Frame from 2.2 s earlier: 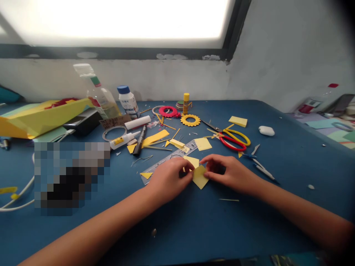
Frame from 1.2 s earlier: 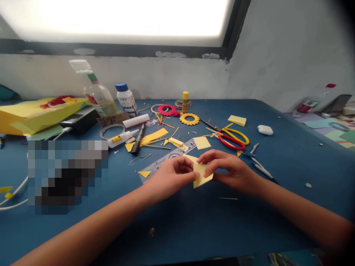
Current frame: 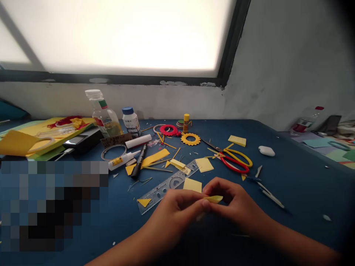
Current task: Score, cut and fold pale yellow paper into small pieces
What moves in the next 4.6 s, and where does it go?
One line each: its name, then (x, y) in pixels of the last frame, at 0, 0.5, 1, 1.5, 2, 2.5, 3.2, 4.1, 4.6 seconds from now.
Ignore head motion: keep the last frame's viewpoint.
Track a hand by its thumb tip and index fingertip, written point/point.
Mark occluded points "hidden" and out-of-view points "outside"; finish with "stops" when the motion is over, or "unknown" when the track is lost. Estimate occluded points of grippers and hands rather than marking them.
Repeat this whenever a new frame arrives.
pale yellow paper square: (211, 201) (213, 202) (213, 204) (213, 196) (205, 192) (208, 189) (211, 187) (209, 192) (208, 197)
left hand: (211, 204)/(216, 205) (212, 204)/(217, 207) (212, 205)/(218, 208) (209, 199)/(214, 203) (203, 191)/(203, 205) (211, 202)/(206, 212) (214, 202)/(214, 206) (209, 197)/(206, 196) (207, 196)/(209, 195)
right hand: (202, 208)/(204, 197) (206, 208)/(208, 199) (206, 210)/(207, 200) (207, 204)/(208, 192) (208, 200)/(212, 203) (210, 199)/(213, 204) (214, 194)/(215, 196) (212, 196)/(212, 202) (211, 200)/(210, 204)

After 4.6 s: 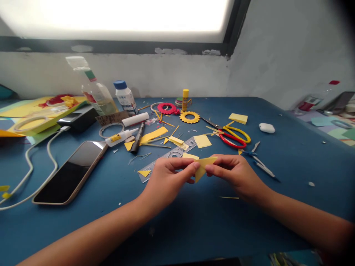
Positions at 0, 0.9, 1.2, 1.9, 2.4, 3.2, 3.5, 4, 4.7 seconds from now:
pale yellow paper square: (203, 166) (202, 170) (202, 166) (206, 160) (203, 161) (201, 179) (198, 180) (197, 181) (196, 184)
left hand: (201, 165)/(204, 165) (203, 167)/(200, 170) (208, 177)/(208, 184) (205, 169)/(208, 165) (203, 167)/(198, 167) (193, 174)/(195, 173) (189, 174)/(190, 176) (188, 174)/(191, 176) (187, 187)/(190, 189)
right hand: (206, 169)/(205, 173) (208, 166)/(209, 169) (211, 161)/(216, 170) (212, 157)/(210, 159) (207, 166)/(201, 155) (203, 174)/(196, 165) (201, 177)/(194, 164) (203, 180)/(195, 165) (208, 195)/(199, 193)

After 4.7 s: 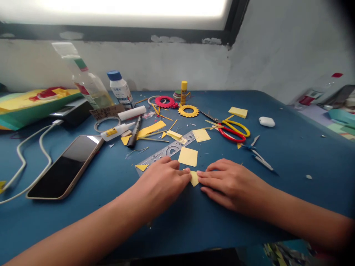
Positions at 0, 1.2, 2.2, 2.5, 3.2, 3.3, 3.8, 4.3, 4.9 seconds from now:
pale yellow paper square: (194, 178) (196, 174) (199, 172) (197, 172) (196, 176) stops
left hand: (185, 181)/(188, 183) (189, 171)/(194, 171) (198, 176)/(192, 175) (193, 166)/(193, 167) (188, 169)/(190, 172) (186, 170)/(191, 172) (186, 174)/(191, 175) (177, 177)/(183, 178) (195, 187)/(190, 171)
right hand: (206, 189)/(197, 187) (203, 170)/(196, 171) (205, 169)/(202, 169) (201, 167)/(200, 164) (200, 170)/(195, 169) (202, 172)/(196, 172) (206, 174)/(196, 173) stops

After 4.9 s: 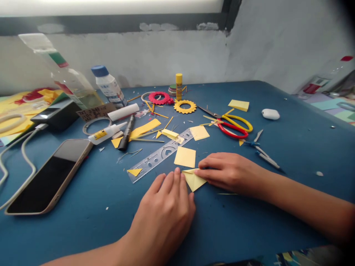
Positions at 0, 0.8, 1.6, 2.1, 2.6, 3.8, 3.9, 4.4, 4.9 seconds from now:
pale yellow paper square: (194, 180) (194, 179) (196, 180) (197, 179) (195, 180) (198, 180) (197, 180) (194, 179) (193, 165)
left hand: (192, 193)/(188, 174) (193, 191)/(190, 178) (196, 196)/(195, 176) (191, 192)/(194, 177) (182, 188)/(190, 174) (184, 197)/(194, 177) (183, 196)/(192, 176) (180, 191)/(185, 179) (191, 181)/(189, 178)
right hand: (205, 178)/(196, 176) (204, 179)/(196, 177) (206, 178)/(196, 177) (204, 177)/(196, 177) (206, 178)/(194, 178) (205, 178)/(196, 177) (205, 179)/(196, 178) (209, 183)/(204, 182) (202, 195)/(193, 178)

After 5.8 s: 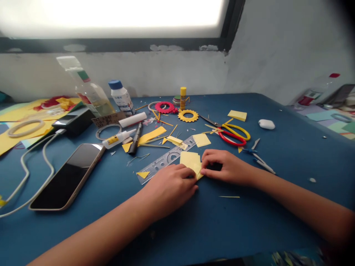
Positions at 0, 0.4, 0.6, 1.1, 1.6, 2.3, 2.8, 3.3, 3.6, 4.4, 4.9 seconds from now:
left hand: (197, 185)/(198, 185) (198, 189)/(202, 183) (197, 193)/(199, 185) (188, 185)/(201, 180) (188, 190)/(199, 181) (184, 187)/(198, 185) (183, 184)/(202, 182) (189, 189)/(200, 186) (196, 193)/(206, 183) (201, 189)/(204, 184) (208, 204)/(202, 186)
right hand: (203, 173)/(205, 174) (201, 172)/(205, 171) (201, 171)/(206, 171) (201, 173)/(206, 172) (201, 171)/(205, 171) (201, 171)/(205, 171) (201, 171)/(205, 171) (200, 171)/(204, 169) (205, 169)/(204, 168) (211, 171)/(203, 169) (209, 176)/(197, 168)

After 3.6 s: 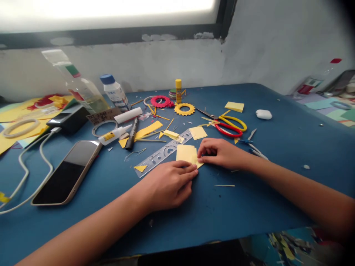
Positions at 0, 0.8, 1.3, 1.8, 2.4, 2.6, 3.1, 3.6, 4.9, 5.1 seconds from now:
pale yellow paper square: (196, 162) (196, 163) (195, 164) (195, 163) (194, 164) (197, 169) (196, 169) (195, 169) stops
left hand: (191, 184)/(201, 174) (196, 180)/(200, 175) (203, 193)/(198, 178) (191, 172)/(193, 176) (193, 172)/(200, 161) (196, 173)/(196, 171) (194, 177)/(191, 179) (186, 167)/(190, 164) (184, 171)/(187, 171) (180, 173)/(183, 174)
right hand: (201, 161)/(200, 160) (206, 163)/(199, 161) (204, 168)/(193, 161) (202, 166)/(196, 156) (205, 169)/(201, 170) (204, 171)/(204, 170) (203, 163)/(194, 160) (198, 167)/(192, 161) (203, 173)/(193, 170) (203, 172)/(194, 170)

